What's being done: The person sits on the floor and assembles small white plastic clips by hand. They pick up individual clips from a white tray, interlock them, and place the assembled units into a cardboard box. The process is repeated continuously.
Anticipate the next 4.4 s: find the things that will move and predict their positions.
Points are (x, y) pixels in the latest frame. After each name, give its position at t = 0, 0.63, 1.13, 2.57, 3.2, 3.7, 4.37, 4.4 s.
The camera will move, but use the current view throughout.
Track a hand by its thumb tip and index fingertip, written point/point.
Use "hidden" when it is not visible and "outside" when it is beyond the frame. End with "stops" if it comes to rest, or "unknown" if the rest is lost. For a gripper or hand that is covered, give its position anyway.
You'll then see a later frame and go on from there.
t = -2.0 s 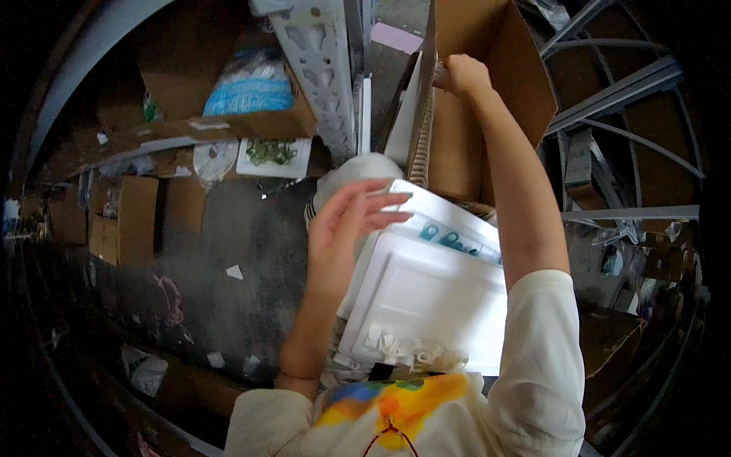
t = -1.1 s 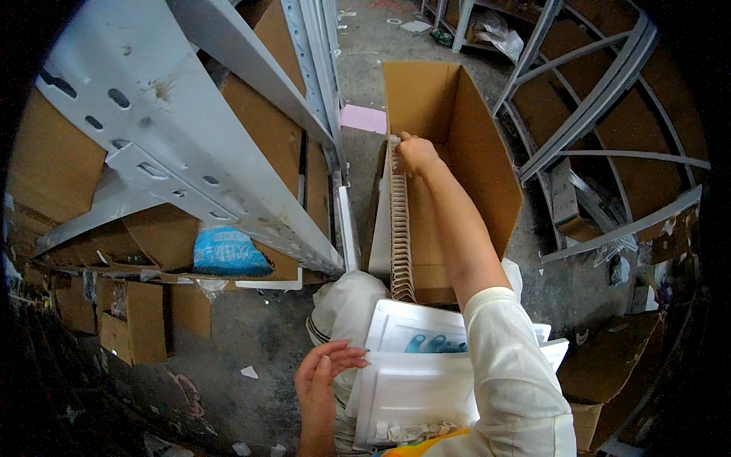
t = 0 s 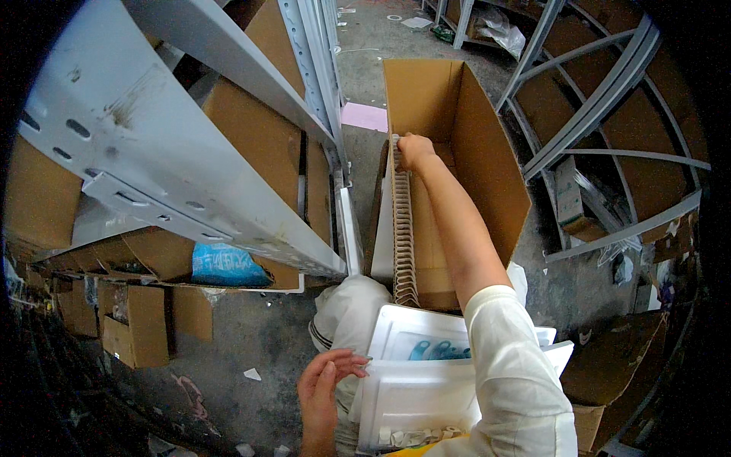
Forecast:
right hand: (404, 165)/(404, 152) (402, 166)/(404, 149) (403, 168)/(404, 149) (404, 146)/(412, 151) (402, 174)/(409, 159) (403, 166)/(408, 155) (423, 163)/(418, 139) (422, 163)/(418, 139)

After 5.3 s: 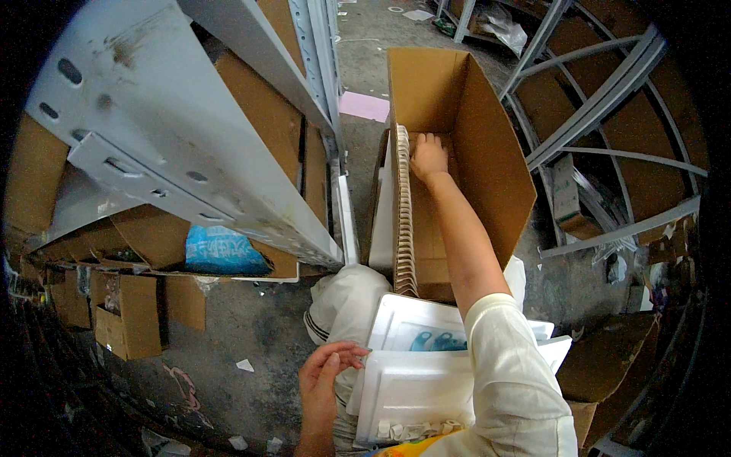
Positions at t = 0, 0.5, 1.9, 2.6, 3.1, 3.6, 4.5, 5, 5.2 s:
right hand: (414, 152)/(420, 139) (405, 165)/(418, 161) (405, 165)/(418, 166) (408, 151)/(412, 152) (414, 142)/(424, 144) (422, 125)/(440, 118) (467, 449)/(460, 426) (447, 440)/(436, 430) (446, 439)/(431, 431)

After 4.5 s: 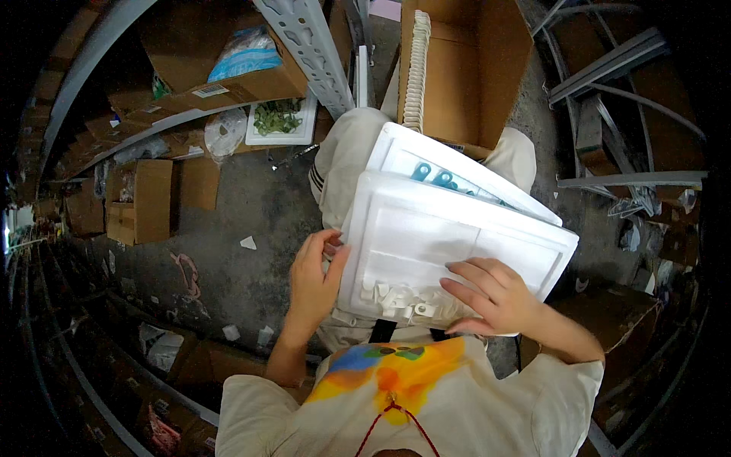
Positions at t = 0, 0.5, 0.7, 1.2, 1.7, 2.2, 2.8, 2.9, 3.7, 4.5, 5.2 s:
bunch of white plastic clips: (429, 306) (423, 307) (419, 306) (431, 304) (469, 276) (476, 108) (434, 43) (432, 42) (428, 42) (422, 35) (422, 35)
left hand: (344, 249)/(337, 234) (349, 270)/(338, 255) (350, 272)/(340, 258) (353, 273)/(343, 257) (355, 275)/(344, 258) (356, 275)/(345, 256) (357, 280)/(350, 263) (357, 280)/(350, 264) (354, 277)/(347, 263) (352, 276)/(345, 262) (350, 270)/(346, 253)
right hand: (456, 327)/(452, 284) (435, 322)/(425, 296) (434, 320)/(420, 298) (439, 315)/(429, 297) (474, 287)/(466, 264) (486, 106)/(472, 99) (435, 50)/(437, 51) (431, 47)/(434, 47) (440, 48)/(437, 44) (441, 32)/(446, 28) (414, 300)/(394, 259)

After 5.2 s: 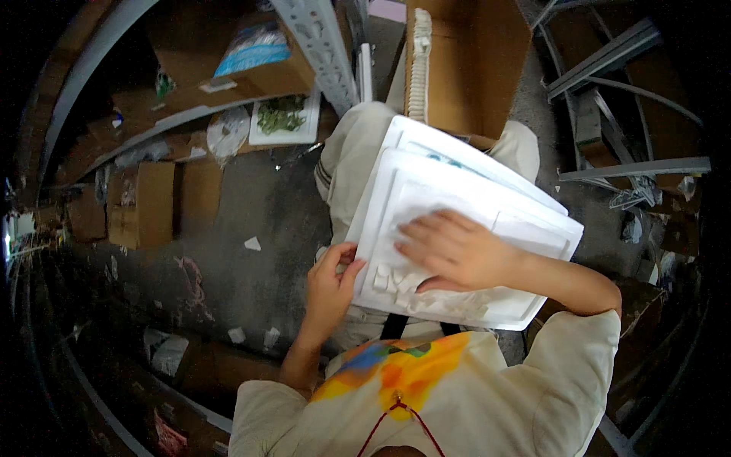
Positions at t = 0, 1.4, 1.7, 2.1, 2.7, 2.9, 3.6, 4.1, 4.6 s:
white foam tray: (463, 242) (474, 221) (471, 223) (472, 223) (473, 223) (475, 223) stops
bunch of white plastic clips: (391, 281) (430, 237) (464, 142) (428, 54) (426, 58) stops
left hand: (360, 263)/(355, 246) (371, 243)/(366, 232) (370, 245)/(365, 234) (372, 245)/(367, 236) (374, 247)/(370, 236) stops
right hand: (426, 289)/(405, 247) (421, 249)/(416, 231) (468, 123)/(451, 127) (434, 47)/(429, 48) (427, 49)/(426, 50) (431, 46)/(427, 47) (429, 52)/(428, 53) (425, 60)/(427, 62) (426, 66)/(434, 72)

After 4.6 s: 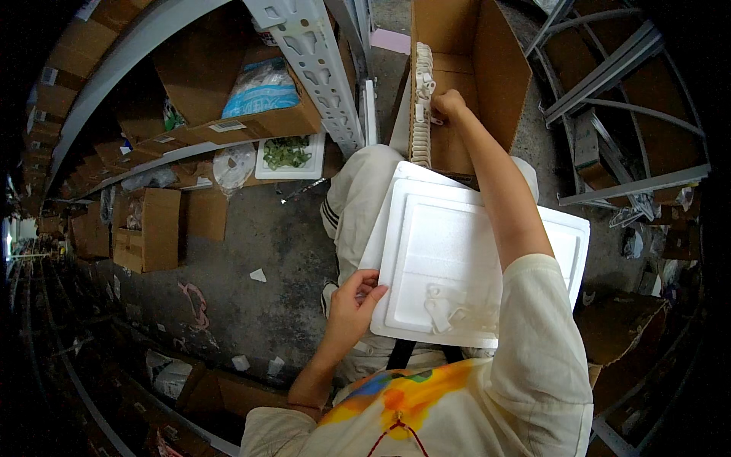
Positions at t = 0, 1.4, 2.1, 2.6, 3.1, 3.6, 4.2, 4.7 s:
white foam tray: (480, 265) (476, 268) (480, 247) (485, 247) (486, 247) (483, 257) (481, 284) (482, 284)
bunch of white plastic clips: (443, 307) (443, 307) (443, 307) (456, 285) (459, 281) (483, 256) (427, 129) (421, 139)
left hand: (385, 288)/(380, 275) (385, 287)/(380, 274) (377, 277)/(372, 264) (385, 273)/(380, 260) (388, 273)/(383, 262) (387, 286)/(383, 272) (392, 308)/(388, 293) (396, 305)/(393, 291)
right hand: (428, 100)/(435, 106) (428, 96)/(442, 102) (491, 296)/(485, 250) (474, 309)/(454, 292) (477, 303)/(465, 289) (486, 271)/(477, 247) (426, 114)/(422, 116) (422, 128)/(421, 131)

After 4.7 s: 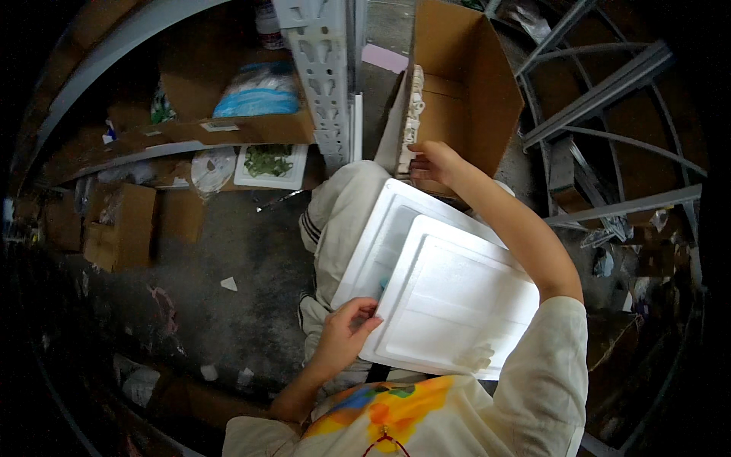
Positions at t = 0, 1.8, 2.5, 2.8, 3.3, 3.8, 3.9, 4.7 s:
white foam tray: (463, 300) (459, 271) (460, 273) (457, 272) (455, 275) (452, 278) (453, 280) (450, 289)
bunch of white plastic clips: (476, 359) (476, 359) (486, 321) (476, 317) (474, 317) (486, 160) (477, 146) (418, 113)
left hand: (378, 319)/(375, 305) (349, 294)/(347, 283) (353, 287)/(349, 277) (353, 286)/(348, 277) unknown
right hand: (410, 147)/(408, 149) (509, 305)/(506, 261) (497, 328)/(471, 319) (489, 320)/(472, 306) (486, 319)/(477, 310) (486, 150)/(475, 142) (478, 137)/(468, 131) (419, 99)/(418, 102)

